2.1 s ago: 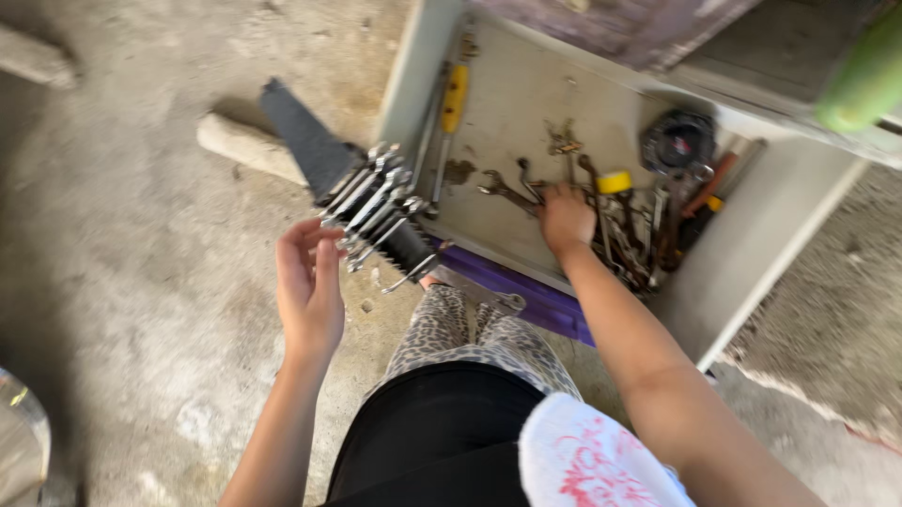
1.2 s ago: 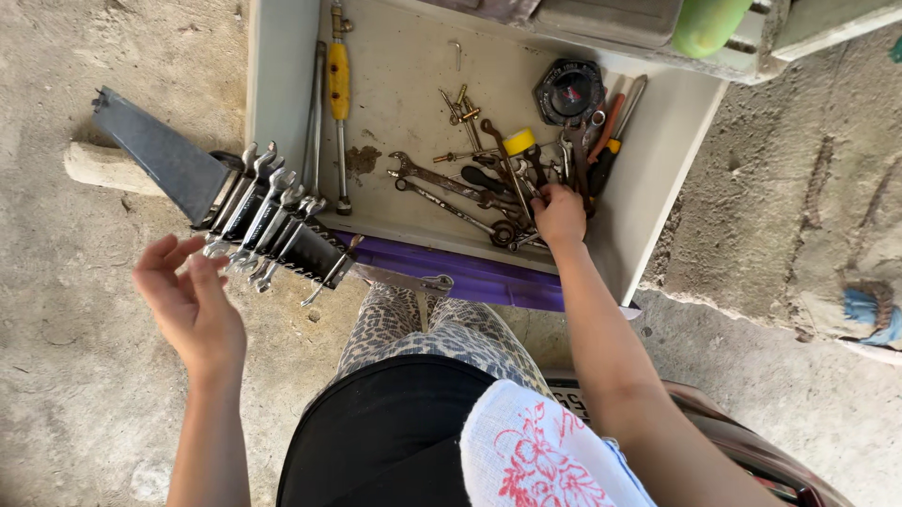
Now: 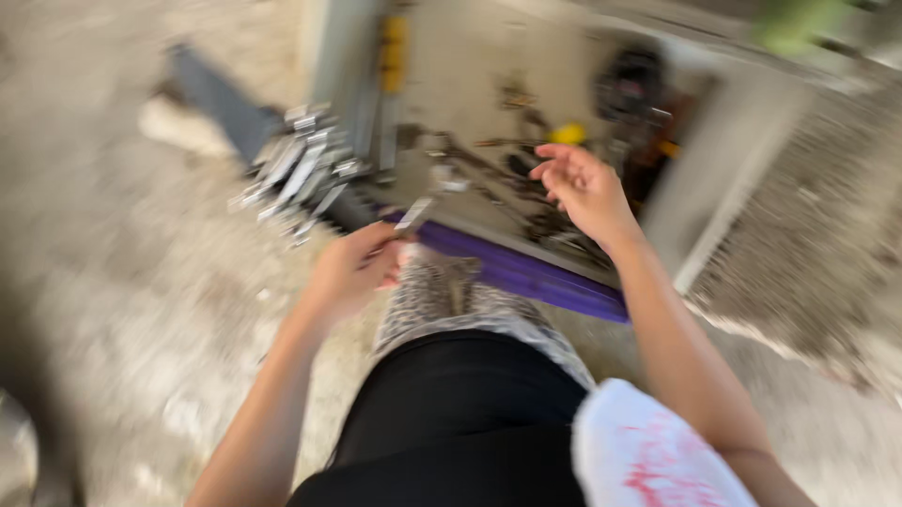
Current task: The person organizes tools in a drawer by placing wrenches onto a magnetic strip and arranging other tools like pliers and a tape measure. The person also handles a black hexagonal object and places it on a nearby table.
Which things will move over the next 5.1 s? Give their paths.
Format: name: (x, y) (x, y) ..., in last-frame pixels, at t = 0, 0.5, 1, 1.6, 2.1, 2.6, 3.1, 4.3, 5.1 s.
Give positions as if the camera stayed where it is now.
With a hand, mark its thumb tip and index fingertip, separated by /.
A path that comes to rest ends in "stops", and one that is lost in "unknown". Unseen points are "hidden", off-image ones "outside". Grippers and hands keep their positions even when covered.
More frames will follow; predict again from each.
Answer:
tarnished open-end wrench: (421, 207) (320, 206) (316, 203) (322, 193) (336, 198) (340, 218) (355, 222) (335, 210) (328, 211)
left hand: (397, 244)/(406, 242) (300, 240)/(296, 231) (301, 234)/(289, 230) (294, 210)/(329, 212) (321, 208)/(335, 215) (327, 234)/(332, 229) (345, 238)/(359, 228) (321, 223)/(328, 231) (324, 222)/(340, 232)
right hand: (539, 176)/(532, 155) (361, 179)/(355, 173) (359, 171)/(360, 156) (348, 162)/(352, 153) (345, 159)/(361, 161) (371, 195)/(376, 186) (372, 200)/(377, 195) (349, 184)/(354, 180) (337, 195)/(335, 193)

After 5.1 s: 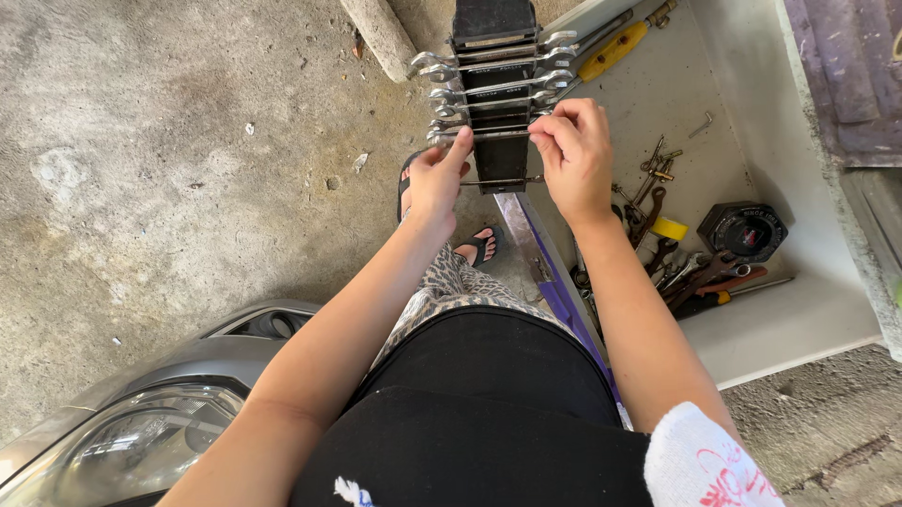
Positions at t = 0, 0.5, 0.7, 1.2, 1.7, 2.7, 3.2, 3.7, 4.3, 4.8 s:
small yellow tape roll: (669, 228) (669, 228) (669, 228) (669, 228) (669, 228) (669, 228) (669, 228) (652, 210) (648, 201) (648, 201)
left hand: (467, 134)/(454, 150) (462, 131)/(461, 145) (463, 131)/(459, 144) (462, 128)/(461, 142) (441, 157)/(432, 161) (579, 200)/(582, 161) (587, 200)/(588, 166) (592, 208)/(596, 174) (571, 210)/(572, 174) (574, 220)/(583, 190)
right hand: (532, 131)/(537, 128) (541, 114)/(543, 122) (535, 115)/(526, 141) (527, 118)/(526, 146) (597, 169)/(590, 160) (572, 231)/(572, 228) (651, 268)/(660, 268) (655, 253)/(673, 254) (675, 250)/(687, 249) (710, 277)/(727, 268)

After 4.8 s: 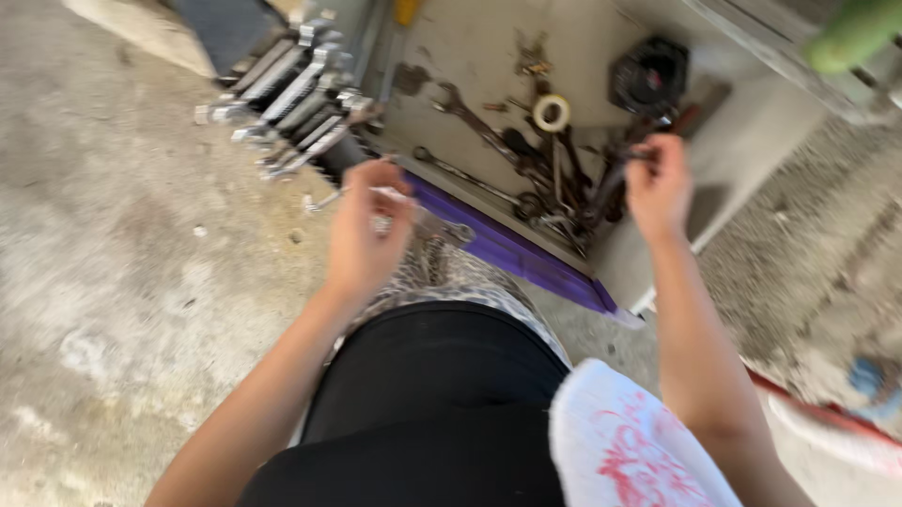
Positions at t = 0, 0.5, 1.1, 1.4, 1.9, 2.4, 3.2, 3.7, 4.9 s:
long silver combination wrench: (620, 166) (480, 139) (322, 168) (330, 168) (347, 168) (343, 162) (339, 147) (338, 146) (332, 165)
left hand: (411, 205)/(397, 175) (397, 206)/(430, 202) (290, 199)/(289, 196) (300, 197)/(309, 196) (308, 191)/(328, 184) (315, 181)/(328, 176) (295, 173)/(314, 175) (332, 159)/(333, 174) (380, 242)/(384, 235)
right hand: (637, 162)/(646, 145) (559, 96)/(572, 71) (378, 133)/(368, 121) (377, 135)/(375, 122) (381, 134)/(386, 153) (370, 126)/(390, 159) (379, 124)/(381, 132) (342, 147)/(354, 140) (578, 193)/(583, 179)

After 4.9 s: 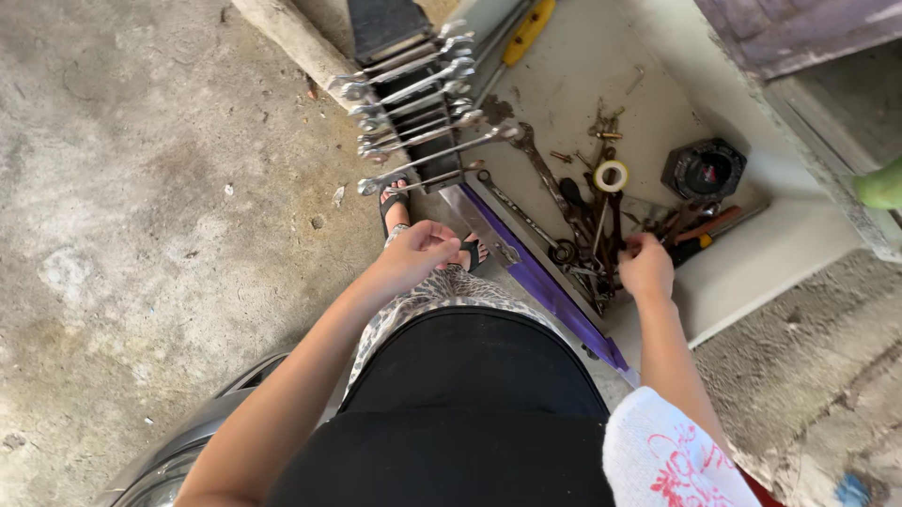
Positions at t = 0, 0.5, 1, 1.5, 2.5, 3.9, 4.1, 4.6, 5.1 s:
shiny silver combination wrench: hidden hidden hidden (659, 237) (643, 207) (418, 165) (420, 164) stops
left hand: (457, 242)/(455, 238) (489, 225)/(489, 222) (511, 235)/(506, 231) (513, 240)/(511, 236) (537, 213)/(534, 179) (388, 182)/(376, 179) (392, 180)/(378, 183) (395, 177)/(397, 187) (394, 172)/(395, 180)
right hand: (624, 251)/(630, 240) (594, 281)/(605, 269) (604, 278)/(602, 264) (640, 245)/(652, 235) (696, 195)/(704, 194) (452, 149)/(454, 143) stops

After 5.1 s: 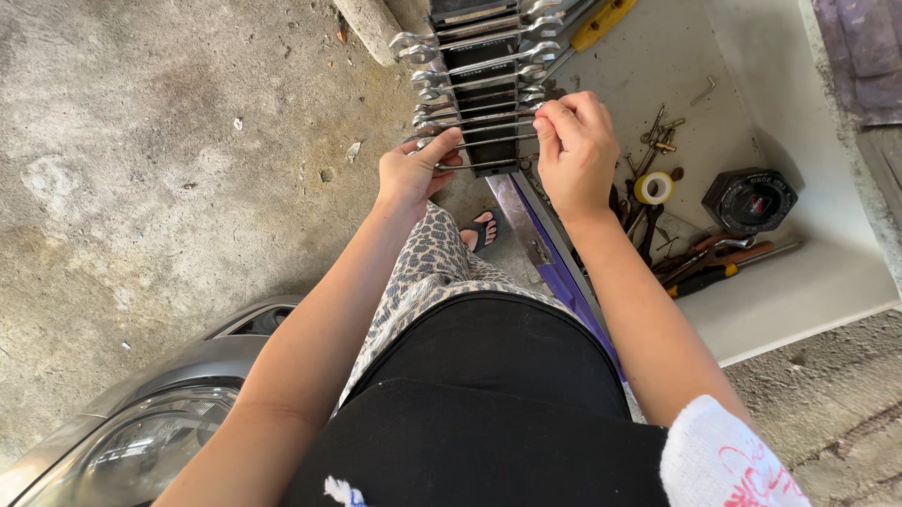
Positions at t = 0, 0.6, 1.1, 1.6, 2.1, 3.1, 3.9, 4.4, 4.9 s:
shiny silver combination wrench: (493, 127) (494, 138) (494, 145) (494, 147) (494, 150) (493, 149) (492, 149) (490, 147) (481, 145)
left hand: (454, 133)/(448, 141) (458, 142)/(438, 148) (464, 152)/(459, 159) (458, 154)/(461, 165) (454, 154)/(461, 161) (459, 155)/(452, 167) (435, 151)/(442, 160) (430, 152)/(450, 162) (451, 152)/(459, 158)
right hand: (539, 118)/(541, 117) (532, 125)/(524, 125) (529, 132)/(521, 137) (521, 157)/(532, 138) (531, 146)/(540, 140) (529, 139)/(528, 137) (523, 151)/(533, 136) (522, 143)/(531, 135) (507, 141)/(506, 137)

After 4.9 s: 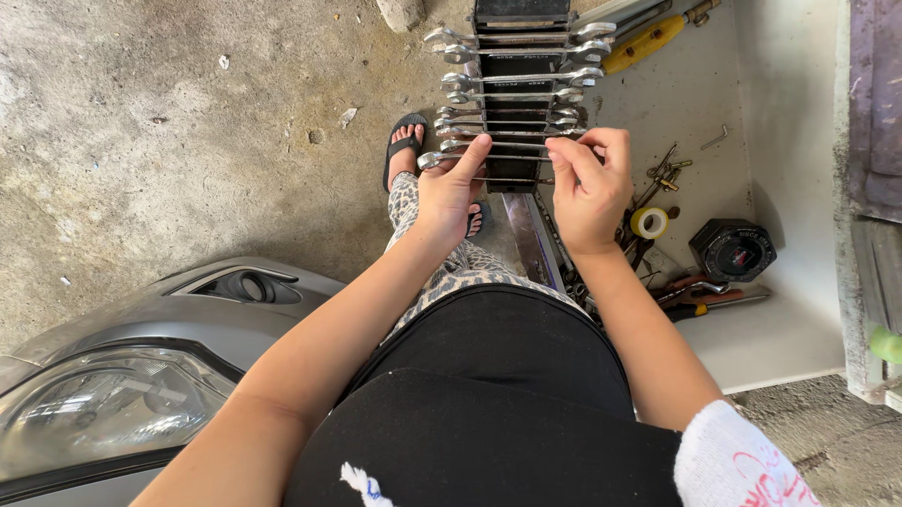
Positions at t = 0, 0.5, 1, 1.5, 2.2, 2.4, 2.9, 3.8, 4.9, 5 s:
left hand: (482, 143)/(485, 149) (482, 145)/(484, 150) (484, 146)/(482, 148) (480, 147)/(479, 144) (482, 146)/(483, 144) (483, 145)/(484, 143) (482, 145)/(482, 142) (470, 144)/(449, 148) (483, 132)/(487, 141) (482, 133)/(486, 142)
right hand: (549, 147)/(550, 143) (552, 143)/(554, 142) (551, 146)/(557, 141) (574, 149)/(580, 146) (581, 147)/(596, 142) (580, 149)/(594, 141) (585, 133)/(583, 147) (572, 143)/(574, 138) (571, 133)/(570, 137) (567, 133)/(570, 139)

